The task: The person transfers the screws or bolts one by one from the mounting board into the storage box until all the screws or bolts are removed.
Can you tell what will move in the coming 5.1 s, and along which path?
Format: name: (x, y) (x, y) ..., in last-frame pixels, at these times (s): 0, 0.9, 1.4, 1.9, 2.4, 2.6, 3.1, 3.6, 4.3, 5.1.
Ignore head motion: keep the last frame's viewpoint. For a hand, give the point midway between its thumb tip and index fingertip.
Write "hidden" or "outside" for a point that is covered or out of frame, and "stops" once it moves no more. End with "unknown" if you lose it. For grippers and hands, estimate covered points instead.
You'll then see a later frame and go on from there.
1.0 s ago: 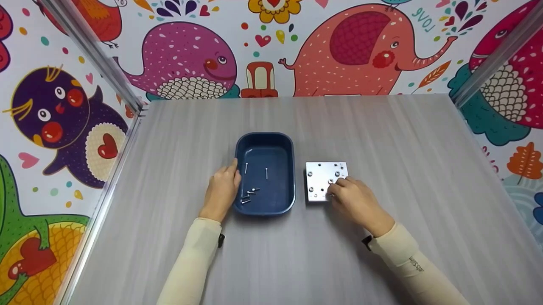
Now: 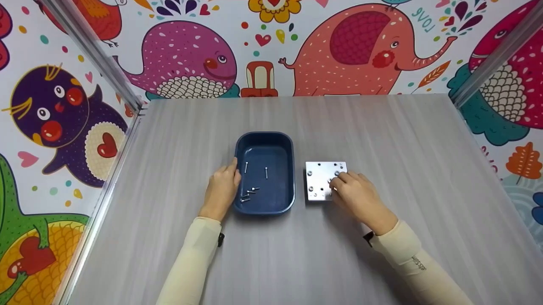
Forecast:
silver screw: (332, 190) (306, 188) (290, 193) (258, 196) stops
right hand: (335, 192) (310, 189) (293, 194) (303, 188) (313, 187) (315, 191) (314, 200) (313, 199) (315, 197) (318, 191)

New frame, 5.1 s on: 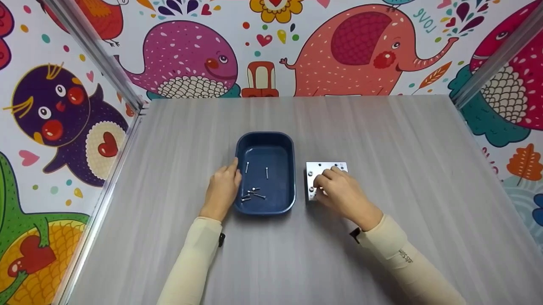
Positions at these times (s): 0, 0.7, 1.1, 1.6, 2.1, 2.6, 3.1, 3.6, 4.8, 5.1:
silver screw: (316, 191) (301, 184) (291, 186) (269, 207) stops
right hand: (319, 192) (303, 184) (292, 187) (295, 186) (320, 178) (336, 175) (334, 178) (332, 185) (331, 182) (331, 178)

